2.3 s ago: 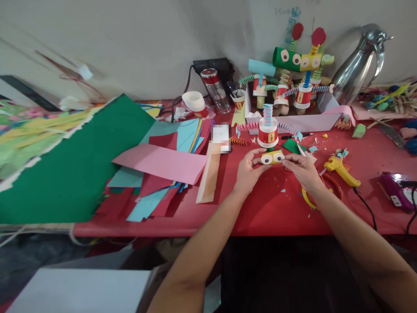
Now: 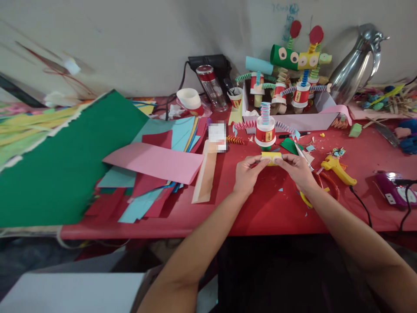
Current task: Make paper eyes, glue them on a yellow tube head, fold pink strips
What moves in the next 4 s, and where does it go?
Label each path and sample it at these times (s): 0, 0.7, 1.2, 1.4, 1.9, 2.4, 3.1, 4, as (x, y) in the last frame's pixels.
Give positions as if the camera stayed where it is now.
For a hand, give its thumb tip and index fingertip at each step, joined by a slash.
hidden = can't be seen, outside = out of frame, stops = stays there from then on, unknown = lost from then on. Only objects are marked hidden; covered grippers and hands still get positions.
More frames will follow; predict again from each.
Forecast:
right hand: (274, 159)/(274, 163) (274, 158)/(274, 163) (275, 158)/(275, 160) (278, 159)/(275, 152) (277, 161)/(275, 156) (277, 162)/(275, 158) (279, 156)/(281, 161) (276, 158)/(277, 160)

